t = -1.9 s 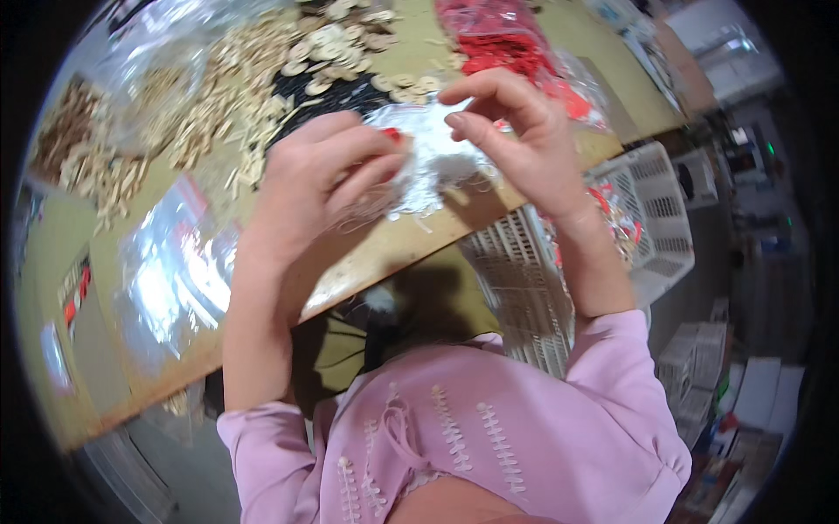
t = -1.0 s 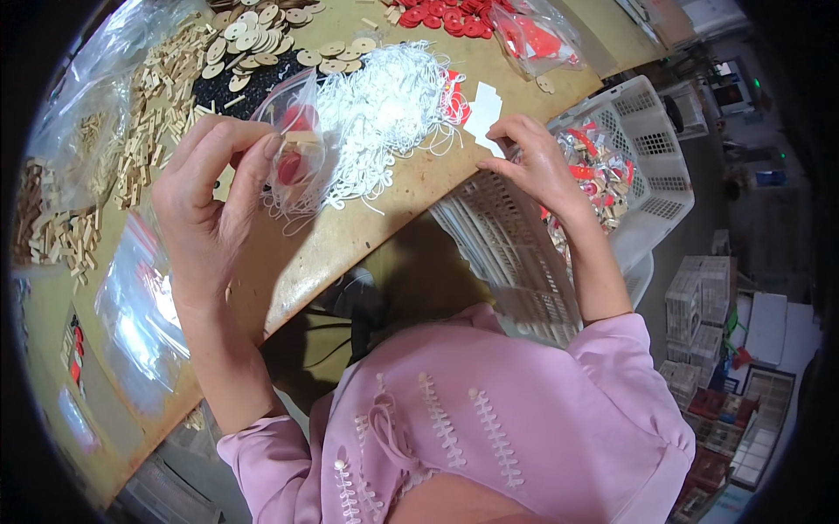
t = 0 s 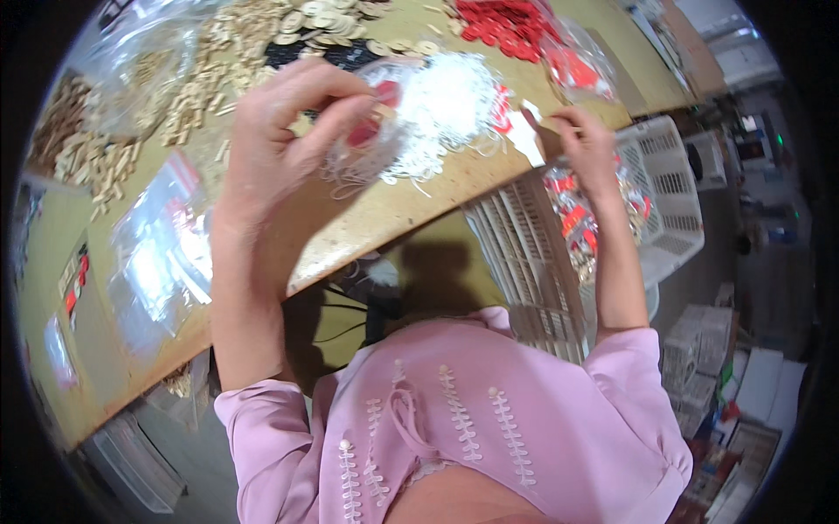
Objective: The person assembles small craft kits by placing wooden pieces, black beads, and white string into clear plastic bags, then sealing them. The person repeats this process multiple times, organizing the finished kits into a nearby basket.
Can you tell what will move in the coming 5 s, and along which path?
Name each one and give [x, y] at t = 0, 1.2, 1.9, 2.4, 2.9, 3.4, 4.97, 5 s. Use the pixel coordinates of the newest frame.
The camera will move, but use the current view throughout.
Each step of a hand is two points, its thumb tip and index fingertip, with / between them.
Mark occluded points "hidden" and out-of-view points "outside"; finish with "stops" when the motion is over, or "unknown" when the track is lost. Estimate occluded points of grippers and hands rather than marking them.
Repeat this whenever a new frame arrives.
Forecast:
small clear zip bag with kit parts: [370, 124] [337, 206] [329, 206] [327, 211] [321, 194] [342, 249] [398, 282] [395, 284]
red flag sticker with yellow stars: [527, 134] [372, 100] [344, 176] [321, 209] [314, 196] [343, 259] [401, 284] [398, 285]
left hand: [359, 105]/[358, 101] [324, 175]/[321, 175] [322, 171]/[315, 163] [322, 170]/[315, 163] [319, 156]/[308, 148] [339, 224]/[332, 221] [312, 254]/[298, 250] [307, 251]/[289, 249]
right hand: [559, 119]/[558, 113] [418, 58]/[397, 54] [347, 126]/[341, 134] [342, 155]/[341, 158] [334, 160]/[334, 163] [385, 225]/[378, 217] [428, 288]/[420, 284] [425, 287]/[417, 283]

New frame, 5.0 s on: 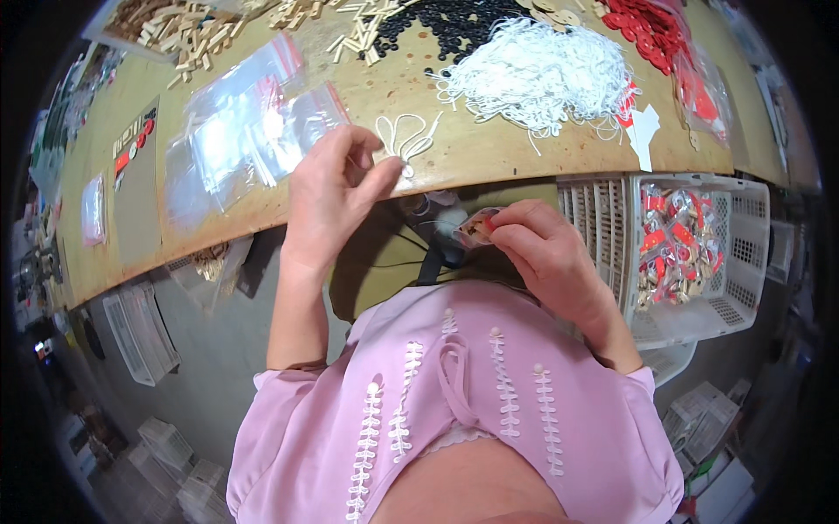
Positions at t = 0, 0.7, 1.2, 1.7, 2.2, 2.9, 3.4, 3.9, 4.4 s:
small clear zip bag with kit parts: [477, 229] [459, 216] [437, 223] [447, 206] [450, 213] [458, 209] [453, 213] [475, 227] [571, 211]
red flag sticker with yellow stars: [486, 228] [468, 220] [453, 214] [456, 211] [460, 220] [474, 216] [467, 219] [484, 230] [580, 218]
looped piece of white string: [406, 139] [464, 205] [430, 227] [443, 221] [432, 223] hidden hidden hidden [559, 218]
left hand: [398, 165]/[379, 158] [443, 217]/[451, 199] [441, 251]/[427, 210] [443, 206]/[439, 177] [418, 177]/[425, 180] [459, 196]/[454, 190] [455, 201]/[451, 197] [449, 227]/[446, 224] [453, 217]/[446, 219]
right hand: [504, 244]/[500, 236] [478, 232]/[465, 217] [474, 232]/[460, 223] [477, 212]/[471, 203] [485, 191]/[481, 182] [486, 188]/[478, 179] [476, 199]/[472, 190] [498, 205]/[497, 200] [601, 205]/[600, 198]

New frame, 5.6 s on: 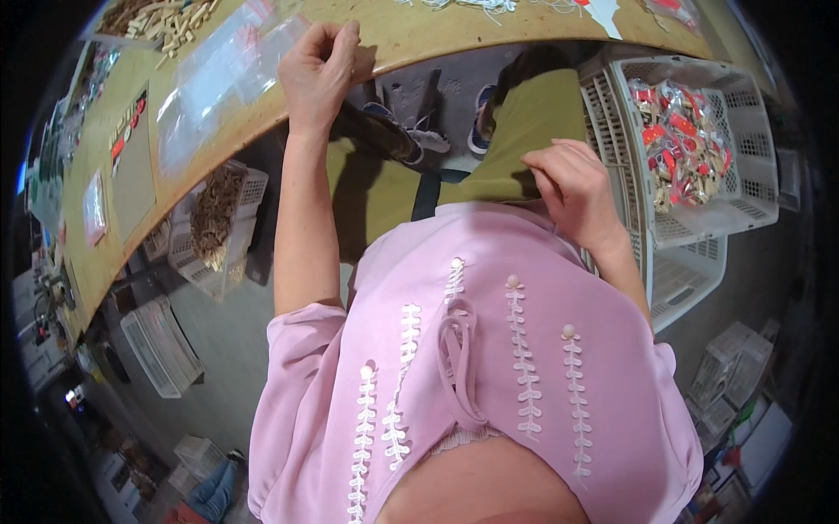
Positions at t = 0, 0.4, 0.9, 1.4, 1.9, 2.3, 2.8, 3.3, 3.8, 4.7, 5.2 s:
left hand: [351, 29]/[350, 43] [355, 30]/[348, 42] [372, 39]/[360, 53] outside outside outside outside unknown
right hand: [541, 168]/[535, 161] [541, 162]/[537, 155] [532, 57]/[523, 44] outside outside outside outside outside outside unknown

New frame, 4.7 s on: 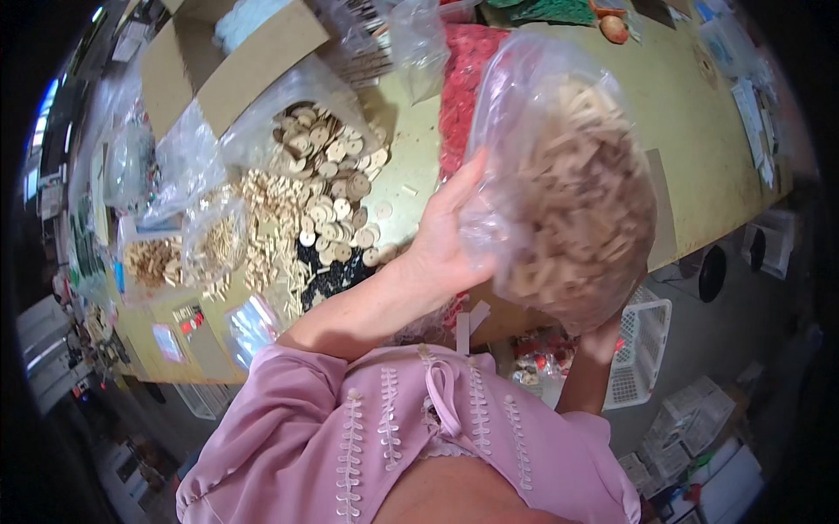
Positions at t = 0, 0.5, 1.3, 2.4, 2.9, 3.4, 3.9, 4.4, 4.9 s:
large clear bag of wooden blocks: [570, 196] [511, 208] [508, 215] [513, 220] [513, 205] [518, 191] [533, 189] [528, 192] [526, 208]
left hand: [469, 144]/[489, 165] [392, 172]/[410, 176] [411, 183]/[450, 184] [412, 221]/[485, 208] [398, 197]/[487, 179] [435, 165]/[485, 164] [471, 184]/[490, 173] [486, 207]/[482, 198] [497, 247]/[498, 218]
right hand: [648, 267]/[619, 241] [581, 231]/[572, 206] [584, 210]/[577, 195] [592, 244]/[614, 211] [597, 217]/[623, 182] [602, 226]/[616, 193] [615, 233]/[622, 198] [597, 223]/[590, 200] [592, 235]/[572, 213]

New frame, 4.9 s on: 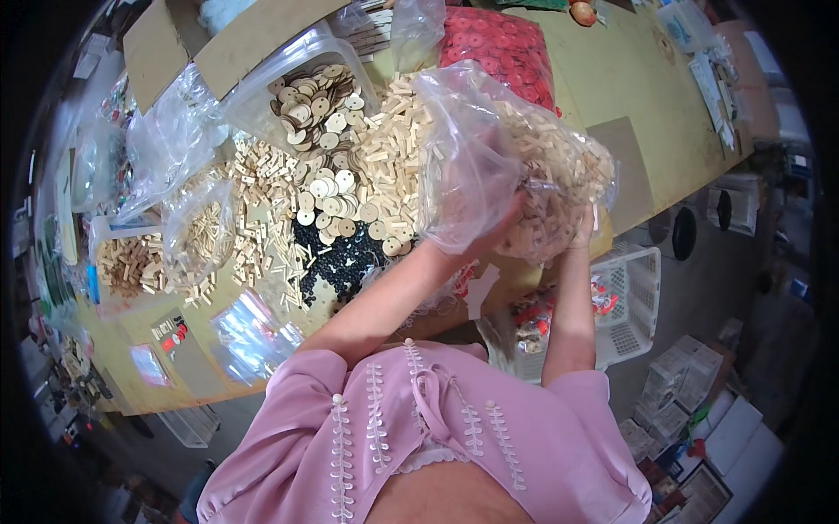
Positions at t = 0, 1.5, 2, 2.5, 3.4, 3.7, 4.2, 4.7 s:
large clear bag of wooden blocks: [527, 168] hidden [552, 117] stops
small clear zip bag: hidden hidden [296, 347] [288, 327] [341, 375] [341, 368] [349, 365] [342, 373]
left hand: [518, 196]/[519, 168] [494, 24]/[499, 20] unknown
right hand: [583, 192]/[560, 175] [561, 204]/[553, 191] [421, 288]/[413, 277] [383, 347]/[374, 344] [349, 368]/[345, 366] [350, 366]/[351, 365] [354, 367]/[359, 367] [351, 366]/[346, 365]

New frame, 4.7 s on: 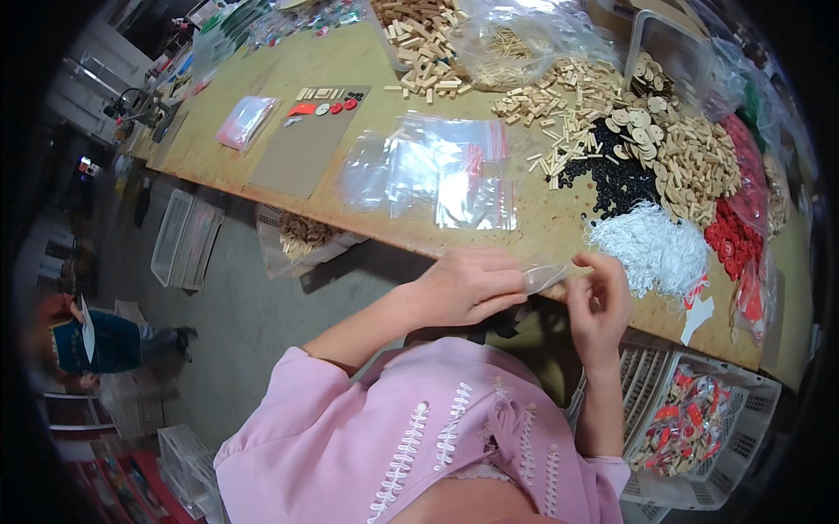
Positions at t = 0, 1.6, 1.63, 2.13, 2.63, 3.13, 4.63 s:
small clear zip bag: [545, 276] [530, 172] [529, 168] [526, 178] [540, 168] [521, 182] [542, 180]
small wooden blocks with holes: hidden hidden hidden [483, 111] [537, 143] [521, 187] hidden
thin wooden stick: hidden hidden hidden hidden hidden [556, 133] [540, 149]
left hand: [520, 300]/[512, 291] [512, 149]/[532, 130] [502, 127]/[516, 109] [491, 115]/[488, 108] [539, 150]/[545, 135] [544, 134]/[549, 128] [535, 152]/[530, 146]
right hand: [565, 278]/[564, 269] [540, 192]/[539, 178] [538, 193]/[537, 180] [545, 191]/[541, 181] [550, 181]/[549, 174] [533, 198]/[527, 185] [553, 178]/[554, 172]

